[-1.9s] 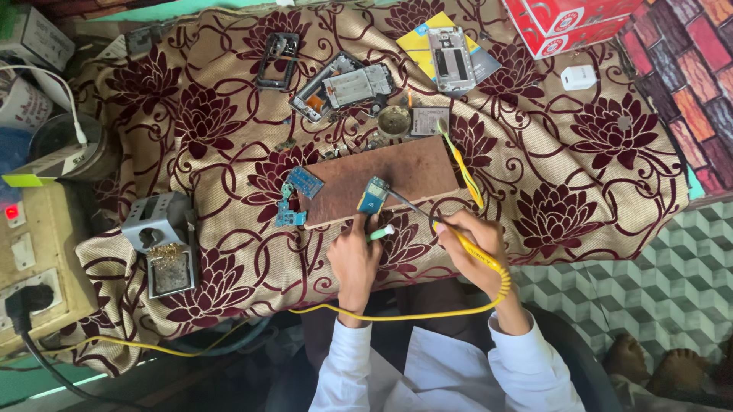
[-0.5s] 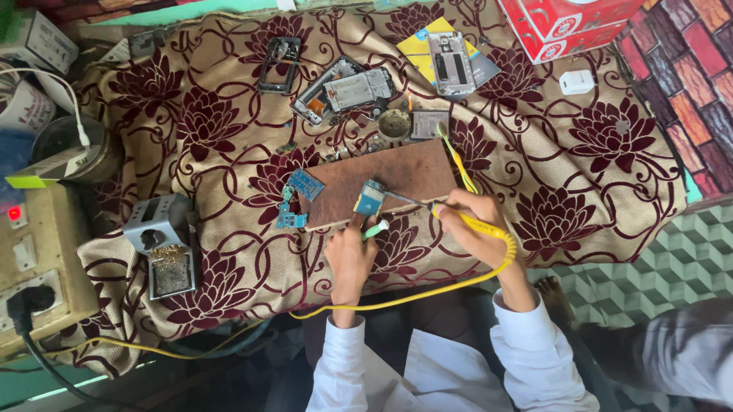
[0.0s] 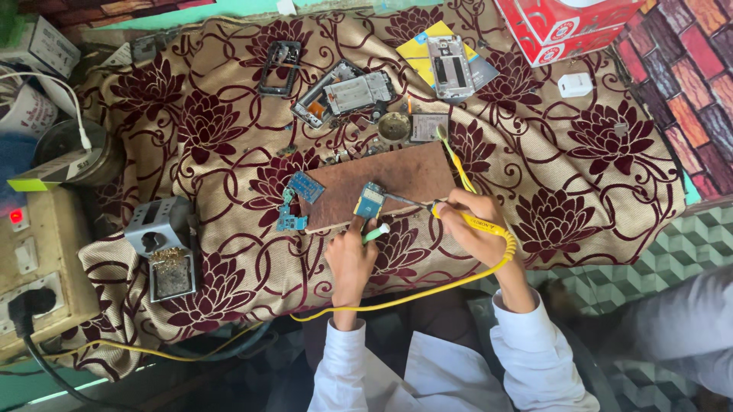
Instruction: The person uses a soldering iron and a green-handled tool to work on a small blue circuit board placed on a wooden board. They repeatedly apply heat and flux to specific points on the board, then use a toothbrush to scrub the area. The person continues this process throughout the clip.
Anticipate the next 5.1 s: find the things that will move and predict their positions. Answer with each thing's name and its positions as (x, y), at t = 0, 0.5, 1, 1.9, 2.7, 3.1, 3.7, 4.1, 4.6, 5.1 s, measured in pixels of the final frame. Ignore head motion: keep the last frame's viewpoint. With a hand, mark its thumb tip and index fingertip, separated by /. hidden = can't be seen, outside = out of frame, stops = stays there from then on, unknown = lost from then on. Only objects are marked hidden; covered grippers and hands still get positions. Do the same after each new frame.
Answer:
right hand: (442, 208)/(450, 222) (438, 210)/(448, 221) (437, 224)/(443, 221) (450, 216)/(450, 228) (447, 217)/(449, 231) (436, 222)/(442, 229) (435, 223)/(442, 230) (437, 220)/(446, 231) (438, 223)/(443, 228) (436, 218)/(441, 225)

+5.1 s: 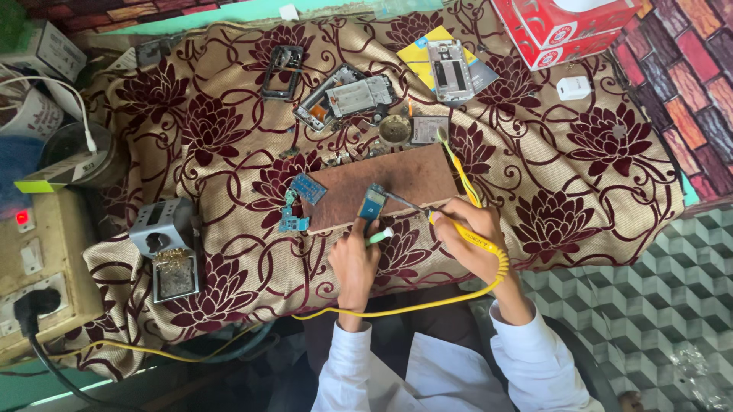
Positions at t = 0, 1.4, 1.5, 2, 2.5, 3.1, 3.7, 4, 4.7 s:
yellow soldering iron: (454, 227) (448, 254) (447, 255) (448, 254) (447, 248) (434, 251) (451, 225) (445, 219) (451, 223)
left hand: (374, 223)/(366, 224) (375, 223)/(368, 229) (375, 223)/(367, 228) (374, 227)/(369, 230) (372, 236)/(370, 229) (371, 239)/(370, 226) (369, 237)/(370, 225) (369, 236)/(369, 224) (373, 231)/(368, 229)
right hand: (437, 220)/(442, 227) (440, 247)/(443, 239) (437, 249)/(442, 242) (436, 245)/(439, 248) (432, 236)/(439, 247) (420, 242)/(432, 253) (434, 217)/(445, 227) (430, 213)/(442, 223) (434, 208)/(441, 219)

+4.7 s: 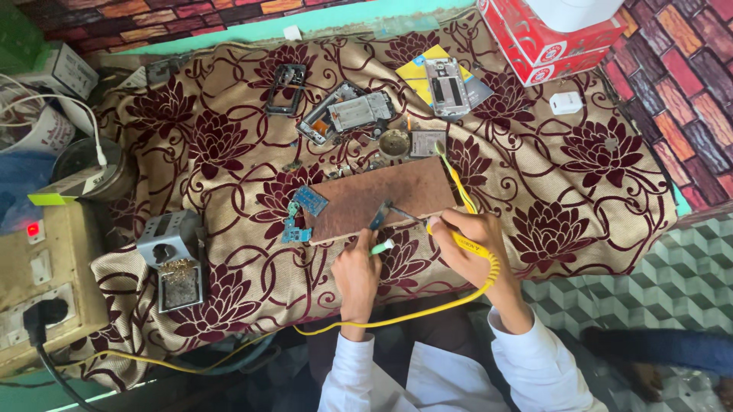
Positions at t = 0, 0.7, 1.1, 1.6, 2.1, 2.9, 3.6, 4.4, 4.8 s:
yellow soldering iron: (450, 233) (449, 232) (444, 229) (438, 225) stops
right hand: (434, 219)/(441, 230) (436, 223)/(446, 232) (429, 219)/(444, 228) (421, 219)/(438, 227) (422, 213)/(441, 224) (422, 217)/(439, 224) stops

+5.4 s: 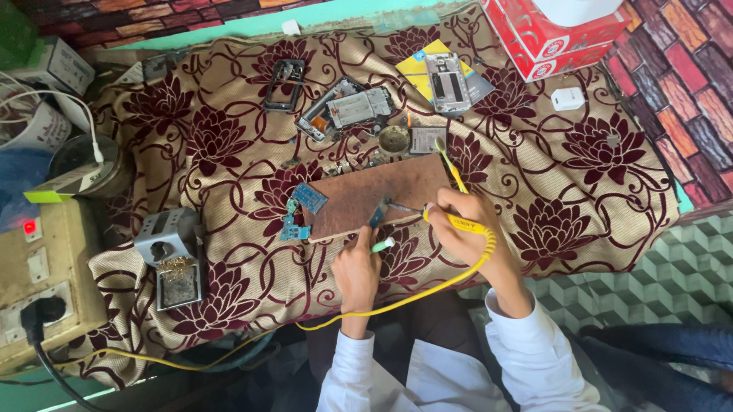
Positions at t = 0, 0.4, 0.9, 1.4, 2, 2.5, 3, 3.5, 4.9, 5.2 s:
yellow soldering iron: (446, 219) (442, 221) (461, 221) (452, 230) (457, 249) (452, 254) (451, 254) (452, 251) (422, 268) (420, 269)
right hand: (432, 208)/(449, 218) (426, 213)/(444, 221) (444, 210)/(458, 220) (437, 221)/(447, 232) (443, 234)/(453, 252) (442, 244)/(449, 259) (440, 242)/(447, 257) (440, 240)/(448, 256) (414, 257)/(420, 264) (411, 260)/(418, 268)

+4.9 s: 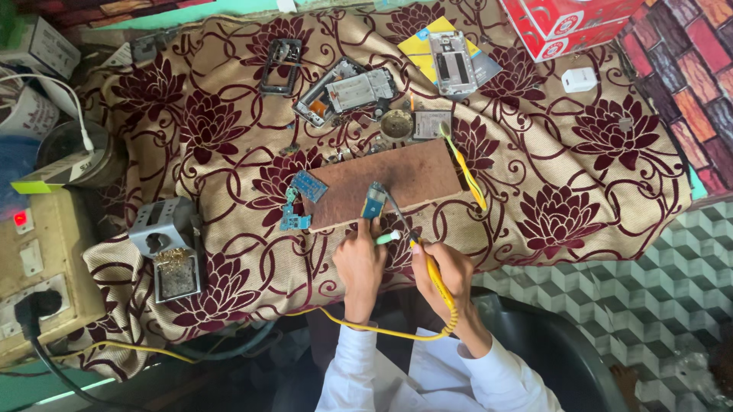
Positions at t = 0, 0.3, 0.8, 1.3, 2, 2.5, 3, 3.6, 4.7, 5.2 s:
yellow soldering iron: (425, 257) (423, 259) (418, 259) (421, 247) (431, 203) (427, 200) (428, 217) (456, 241) (464, 248) (458, 246)
green-handled tool: (387, 238) (387, 237) (388, 236) (388, 236) (387, 236) (384, 237) (384, 240) (385, 239) (342, 223) (337, 230)
left hand: (377, 225)/(368, 228) (378, 227)/(369, 229) (379, 232)/(371, 227) (376, 240)/(374, 223) (378, 233)/(373, 227) (378, 228)/(371, 228) (390, 227)/(369, 235) (381, 229)/(361, 221) (370, 229)/(346, 213) (320, 232)/(351, 234)
right hand: (416, 247)/(422, 254) (413, 249)/(420, 258) (408, 250)/(419, 264) (412, 236)/(423, 250) (418, 194)/(435, 203) (414, 190)/(429, 198) (414, 204)/(430, 217) (445, 230)/(451, 244) (453, 238)/(459, 250) (446, 234)/(453, 248)

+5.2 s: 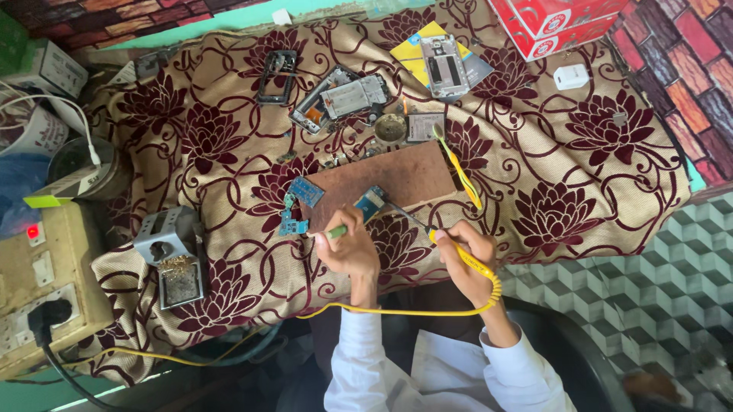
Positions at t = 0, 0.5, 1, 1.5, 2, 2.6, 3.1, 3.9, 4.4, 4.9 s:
green-handled tool: (333, 233) (337, 217) (337, 216) (343, 194) (341, 191) (342, 186) (344, 184) (333, 168) (329, 170) (321, 186)
left hand: (317, 235)/(348, 237) (324, 214)/(350, 222) (319, 212)/(346, 224) (324, 184)/(349, 205) (322, 180)/(348, 201) (322, 175)/(350, 198) (325, 175)/(353, 193) (340, 165)/(352, 171) (338, 167)/(345, 163) (300, 183)/(332, 192)
right hand: (440, 234)/(448, 248) (440, 233)/(448, 248) (438, 234)/(448, 248) (435, 232)/(451, 247) (433, 234)/(446, 248) (431, 234)/(444, 247) stops

